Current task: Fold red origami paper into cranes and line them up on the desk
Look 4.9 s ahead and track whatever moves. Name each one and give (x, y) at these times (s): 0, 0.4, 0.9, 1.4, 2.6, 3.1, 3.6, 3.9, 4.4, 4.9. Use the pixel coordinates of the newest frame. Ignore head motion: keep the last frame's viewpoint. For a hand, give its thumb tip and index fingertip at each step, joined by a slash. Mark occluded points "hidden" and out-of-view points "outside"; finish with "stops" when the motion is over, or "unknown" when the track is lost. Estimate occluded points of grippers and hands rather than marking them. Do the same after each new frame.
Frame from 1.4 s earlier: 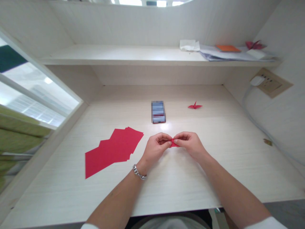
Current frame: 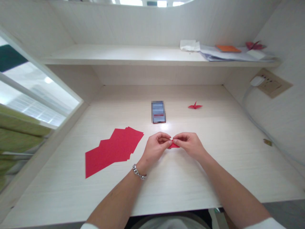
partly folded red origami paper: (173, 144) (174, 143) (173, 142) (173, 143) (172, 143) (171, 137) (173, 133) (172, 139) (173, 143) (173, 143)
left hand: (174, 142)/(171, 139) (173, 141)/(170, 138) (172, 140)/(169, 138) (173, 142)/(169, 137) (171, 141)/(166, 136) (168, 136)/(165, 133) (173, 140)/(175, 134) (171, 138)/(170, 134) (172, 143)/(173, 141) (174, 143)/(174, 142)
right hand: (174, 141)/(172, 140) (175, 138)/(173, 138) (175, 139)/(174, 136) (173, 141)/(174, 137) (173, 142)/(176, 137) (180, 134)/(179, 133) (174, 136)/(173, 133) (174, 138)/(173, 138) (174, 143)/(172, 140) (174, 142)/(173, 140)

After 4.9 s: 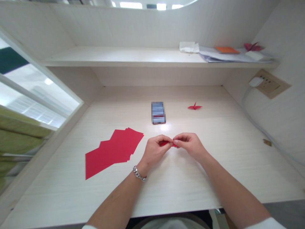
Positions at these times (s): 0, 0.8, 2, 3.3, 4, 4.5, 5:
partly folded red origami paper: (173, 144) (173, 144) (172, 143) (173, 143) (173, 145) (173, 146) (171, 137)
right hand: (174, 142)/(173, 141) (175, 142)/(173, 142) (174, 142)/(175, 139) (176, 142)/(175, 137) (174, 143)/(178, 141) (175, 144)/(176, 140) (175, 137)/(176, 132)

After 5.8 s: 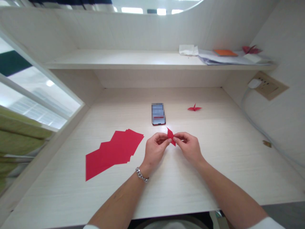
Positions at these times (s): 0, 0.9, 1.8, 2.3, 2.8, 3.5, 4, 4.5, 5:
left hand: (172, 140)/(169, 136) (172, 140)/(171, 137) (172, 140)/(171, 137) (171, 139)/(168, 137) (171, 139)/(168, 136) (171, 139)/(170, 138) (173, 142)/(175, 137) stops

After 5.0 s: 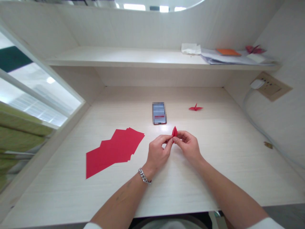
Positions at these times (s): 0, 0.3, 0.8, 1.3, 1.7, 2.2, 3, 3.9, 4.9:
partly folded red origami paper: (174, 133) (174, 135) (173, 137) (173, 138) (172, 140) (176, 147) (176, 146) (172, 140) (167, 137)
left hand: (174, 141)/(176, 138) (173, 139)/(174, 137) (173, 139)/(172, 138) (174, 140)/(173, 139) (174, 139)/(174, 139) (177, 143)/(177, 144) (177, 144)/(177, 145) (174, 139)/(173, 139) (169, 135)/(169, 138)
right hand: (174, 139)/(174, 135) (175, 138)/(175, 135) (173, 140)/(173, 137) (174, 139)/(173, 139) (173, 140)/(173, 139) (175, 138)/(175, 139) (176, 138)/(176, 138) (172, 142)/(174, 144) (171, 141)/(171, 148)

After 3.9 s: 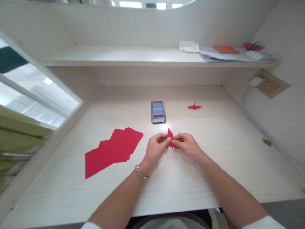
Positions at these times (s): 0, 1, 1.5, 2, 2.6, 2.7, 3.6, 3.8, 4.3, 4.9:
partly folded red origami paper: (171, 139) (166, 137) (165, 136) (169, 141) (170, 136) (170, 136) (172, 138) stops
left hand: (173, 138)/(172, 139) (168, 134)/(167, 137) (166, 133)/(166, 136) (170, 137)/(171, 140) (171, 138)/(166, 135) (171, 138)/(166, 135) (172, 141)/(170, 137) (173, 141)/(171, 139) (172, 142)/(172, 141) (172, 140)/(168, 139)
right hand: (171, 141)/(173, 143) (170, 140)/(170, 147) (170, 141)/(170, 146) (171, 139)/(171, 143) (172, 139)/(173, 136) (172, 139)/(173, 137) (172, 141)/(172, 138) (173, 141)/(173, 138) (174, 139)/(173, 139) (172, 142)/(175, 140)

